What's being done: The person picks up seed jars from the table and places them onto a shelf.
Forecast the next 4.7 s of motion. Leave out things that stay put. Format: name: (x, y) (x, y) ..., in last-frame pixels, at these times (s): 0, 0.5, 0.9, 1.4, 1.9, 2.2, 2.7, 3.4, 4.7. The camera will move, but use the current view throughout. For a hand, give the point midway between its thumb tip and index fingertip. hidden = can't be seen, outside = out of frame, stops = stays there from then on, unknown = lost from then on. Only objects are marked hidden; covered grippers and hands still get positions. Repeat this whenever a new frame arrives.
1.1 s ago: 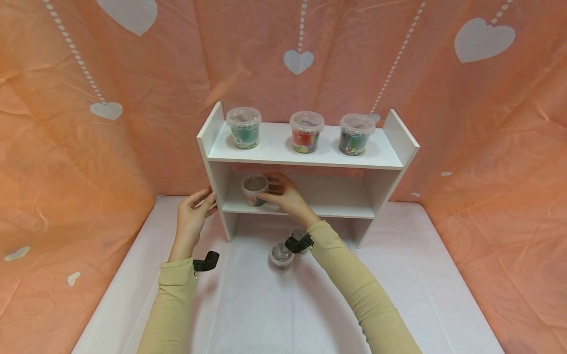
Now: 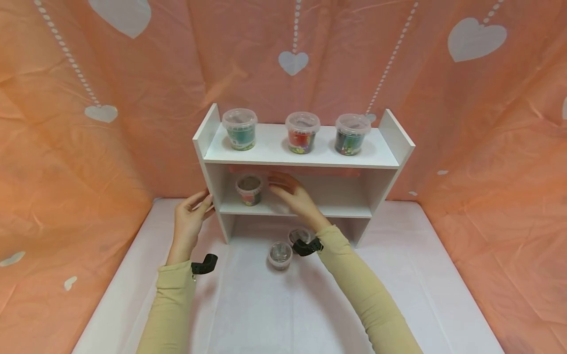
right hand: (268, 181) (288, 188) (299, 210) (308, 233) (313, 238) (312, 238) (308, 239) (305, 237) (298, 238)

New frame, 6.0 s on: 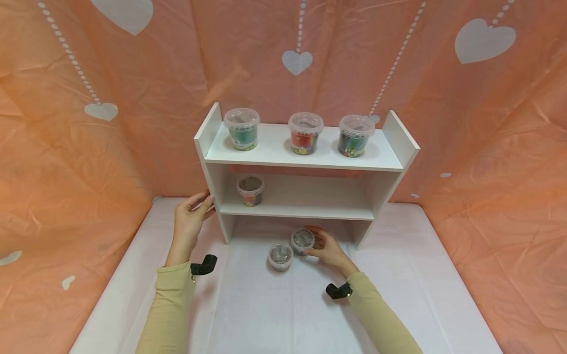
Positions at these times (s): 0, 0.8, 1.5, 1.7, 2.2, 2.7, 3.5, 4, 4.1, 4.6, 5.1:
small clear seed jar with dark teal label: (303, 242) (311, 244) (318, 243) (319, 243) (321, 244) (323, 244) (318, 239) (318, 229) (318, 227) (316, 217) (314, 206)
right hand: (302, 240) (310, 243) (317, 241) (318, 241) (321, 241) (323, 241) (318, 237) (318, 226) (318, 224) (317, 213) (315, 202)

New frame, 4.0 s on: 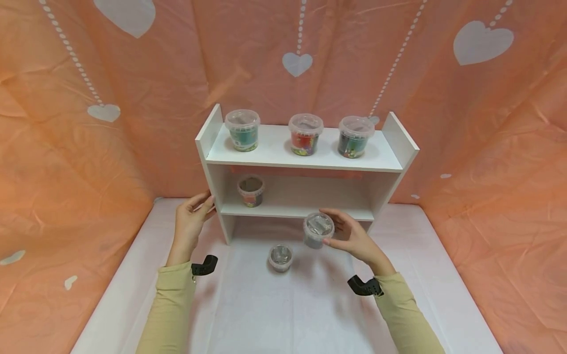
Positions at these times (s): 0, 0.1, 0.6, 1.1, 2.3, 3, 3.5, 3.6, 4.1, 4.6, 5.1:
small clear seed jar with dark teal label: (318, 229) (318, 227) (316, 217) (314, 206) (306, 195) (301, 192) stops
right hand: (319, 227) (318, 224) (317, 214) (315, 202) (306, 189) (301, 186) (299, 186) (298, 186) (302, 187) (315, 195) (319, 212)

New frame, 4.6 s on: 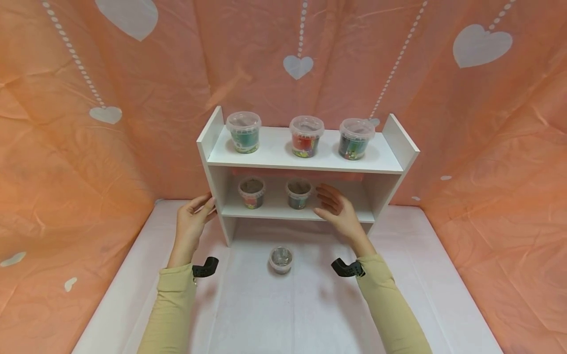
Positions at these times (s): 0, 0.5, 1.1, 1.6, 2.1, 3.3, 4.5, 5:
right hand: (315, 197) (320, 213) (311, 233) (301, 245) (298, 247) (285, 254) stops

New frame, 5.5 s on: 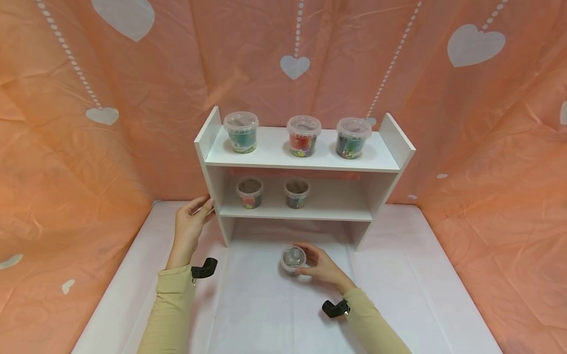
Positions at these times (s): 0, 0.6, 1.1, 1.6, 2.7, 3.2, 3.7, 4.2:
small clear seed jar with gray contents: (293, 260) (307, 259) (319, 255) (328, 254) (338, 225) (340, 208) (339, 200) (338, 196)
right hand: (292, 259) (305, 257) (317, 253) (326, 251) (338, 222) (340, 203) (340, 195) (338, 191)

